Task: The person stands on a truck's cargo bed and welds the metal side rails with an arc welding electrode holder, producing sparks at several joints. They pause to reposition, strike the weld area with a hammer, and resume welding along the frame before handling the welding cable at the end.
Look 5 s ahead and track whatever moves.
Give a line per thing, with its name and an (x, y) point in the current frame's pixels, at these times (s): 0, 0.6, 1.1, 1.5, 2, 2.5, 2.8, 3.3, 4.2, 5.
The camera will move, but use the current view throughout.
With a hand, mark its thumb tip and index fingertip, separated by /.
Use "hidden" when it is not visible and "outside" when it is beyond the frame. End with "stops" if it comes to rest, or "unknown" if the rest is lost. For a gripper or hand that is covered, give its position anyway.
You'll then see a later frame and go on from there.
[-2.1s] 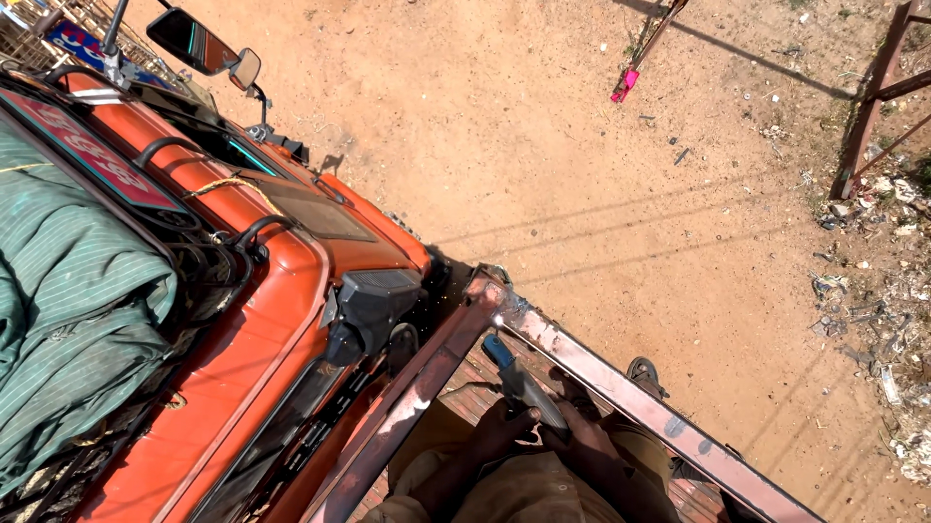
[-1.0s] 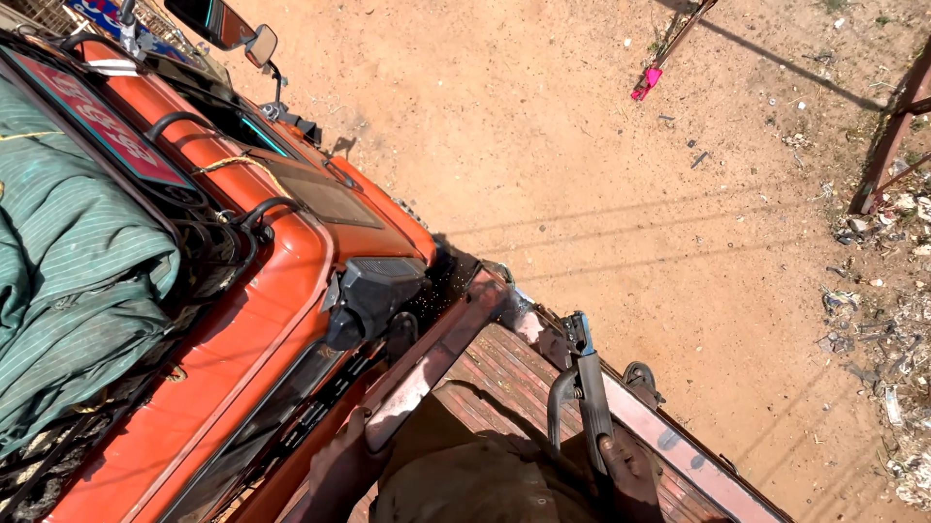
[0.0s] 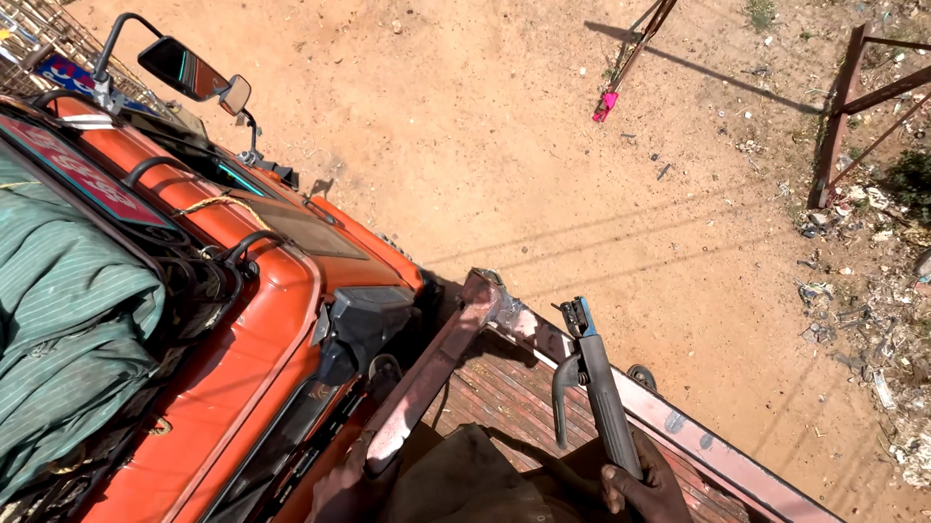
grey and blue welding electrode holder with cable: (602, 389) (603, 392) (641, 381) (615, 385) (582, 377) (547, 374) stops
right hand: (602, 460)/(605, 424) (602, 464)/(605, 440) (620, 444)/(626, 431) (609, 444)/(614, 420) (604, 413)/(587, 425) (577, 419)/(568, 431) (571, 417)/(561, 432) (571, 420)/(559, 429) stops

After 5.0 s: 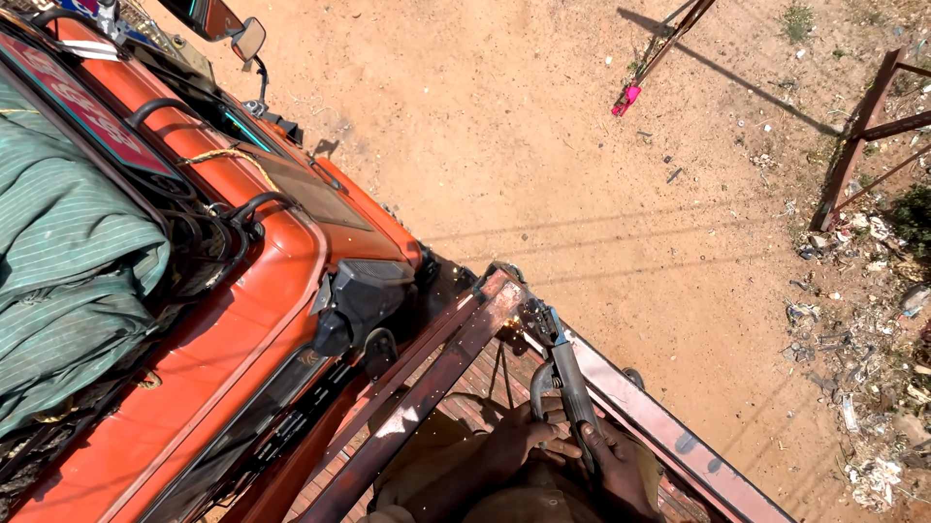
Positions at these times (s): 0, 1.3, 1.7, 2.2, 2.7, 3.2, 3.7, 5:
grey and blue welding electrode holder with cable: (570, 378) (594, 244) (548, 314) (547, 329) (537, 329) stops
left hand: (551, 429)/(564, 411) (412, 413)/(397, 360) (432, 389)/(409, 346) (548, 374)/(555, 364) (529, 366)/(545, 362) (527, 366)/(544, 362) (535, 368)/(545, 361) (521, 370)/(531, 364)
right hand: (586, 427)/(574, 426) (616, 312)/(613, 258) (565, 352)/(565, 318) (566, 368)/(567, 341) (554, 360)/(559, 343) stops

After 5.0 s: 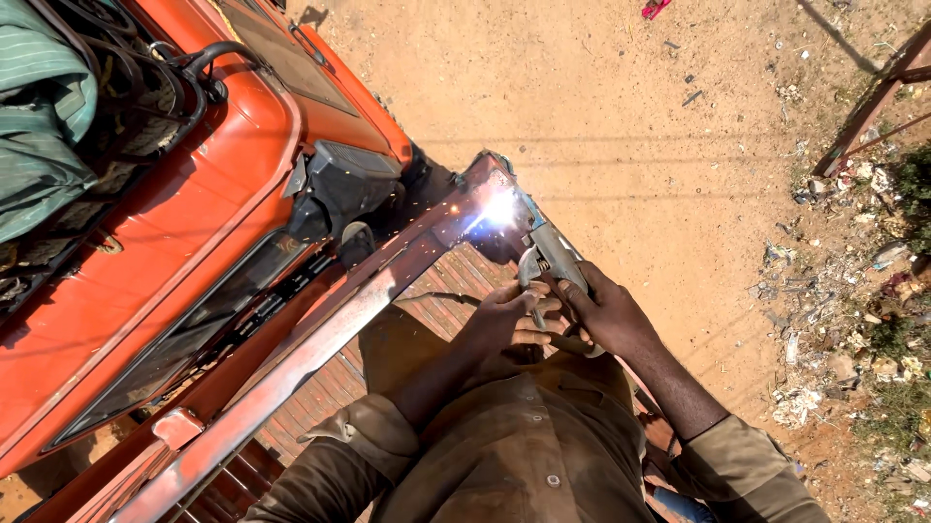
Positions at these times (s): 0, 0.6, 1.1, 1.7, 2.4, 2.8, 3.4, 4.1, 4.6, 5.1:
left hand: (530, 293)/(540, 289) (409, 304)/(372, 283) (551, 305)/(557, 298) stops

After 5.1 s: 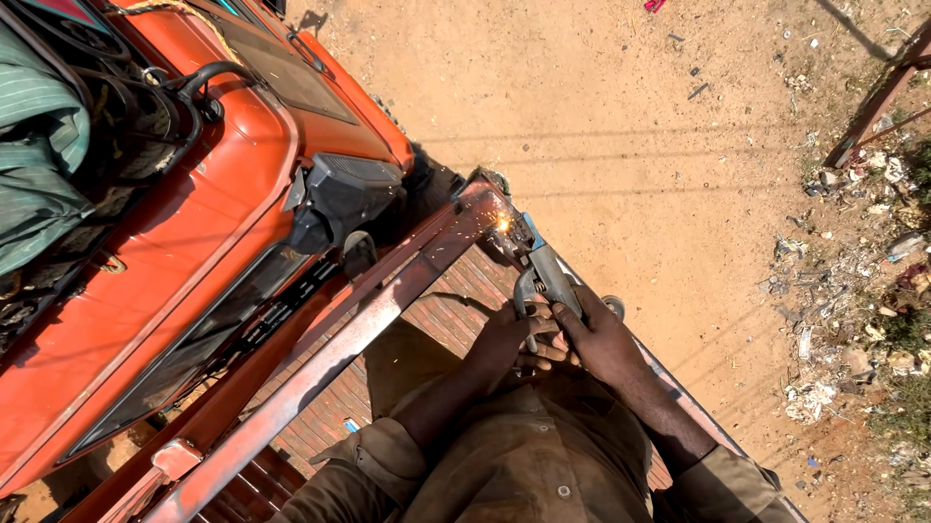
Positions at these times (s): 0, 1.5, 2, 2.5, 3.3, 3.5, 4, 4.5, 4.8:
left hand: (544, 318)/(551, 314) (522, 321)/(518, 318) (531, 327)/(537, 320) (529, 327)/(532, 324) (524, 322)/(526, 322) (523, 323)/(527, 323) (521, 325)/(526, 320) (530, 330)/(530, 324) (524, 325)/(529, 319)

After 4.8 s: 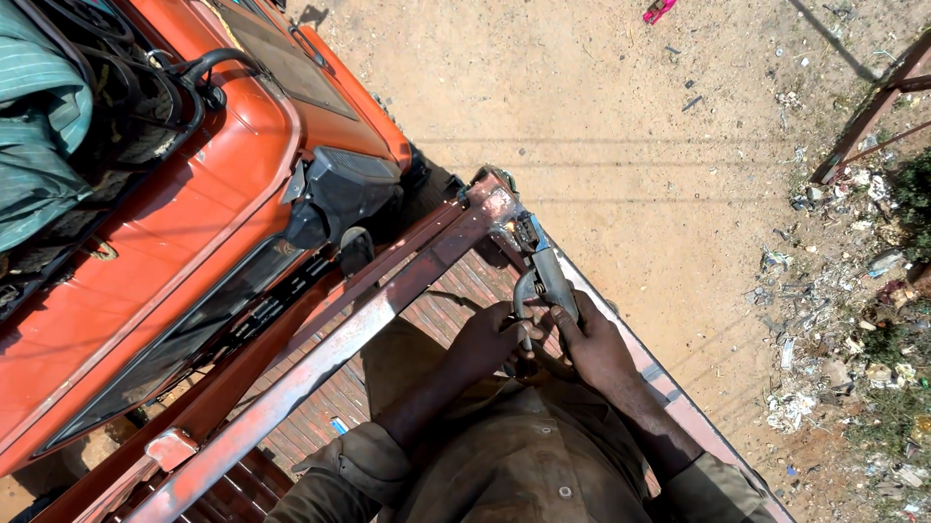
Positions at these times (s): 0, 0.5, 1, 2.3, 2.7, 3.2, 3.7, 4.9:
grey and blue welding electrode holder with cable: (550, 273) (555, 274) (553, 276) (573, 299) (600, 295) (632, 286) (627, 301) (684, 328)
left hand: (528, 325)/(533, 319) (531, 326)/(534, 320) (529, 326)/(535, 318) (564, 348)/(571, 350) (576, 352)/(581, 365) (514, 333)/(518, 317) (444, 304)/(431, 252) (427, 305)/(404, 262)
right hand: (556, 311)/(564, 290) (563, 312)/(563, 299) (560, 313)/(566, 295) (585, 324)/(574, 309) (546, 372)/(601, 297) (602, 350)/(654, 300) (592, 363)/(657, 315) (617, 362)/(695, 344)

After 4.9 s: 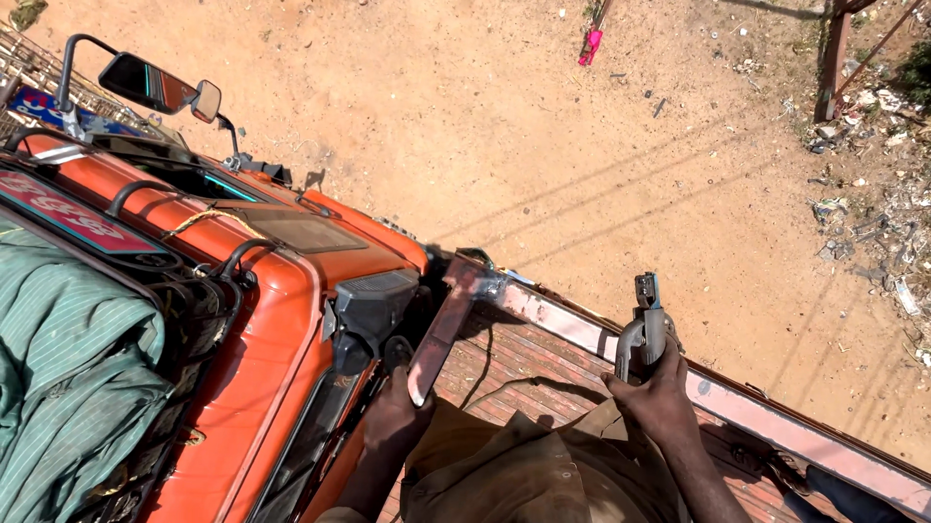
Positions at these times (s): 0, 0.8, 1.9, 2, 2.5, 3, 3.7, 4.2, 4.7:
grey and blue welding electrode holder with cable: (650, 325) (641, 325) (633, 314) (631, 316) (631, 316) (631, 317) (642, 340) (620, 351) (631, 331)
left hand: (432, 397)/(401, 368) (431, 398)/(406, 371) (433, 399)/(405, 371) (433, 398)/(405, 370) (434, 398)/(404, 368) (439, 401)/(409, 369) (670, 460)/(683, 401) outside outside/(752, 522)
right hand: (606, 381)/(670, 335) (599, 374)/(658, 336) (596, 363)/(644, 345) (595, 363)/(644, 345) (592, 364)/(644, 341) (585, 366)/(647, 340) (609, 386)/(671, 372) (596, 405)/(650, 382) (591, 387)/(642, 359)

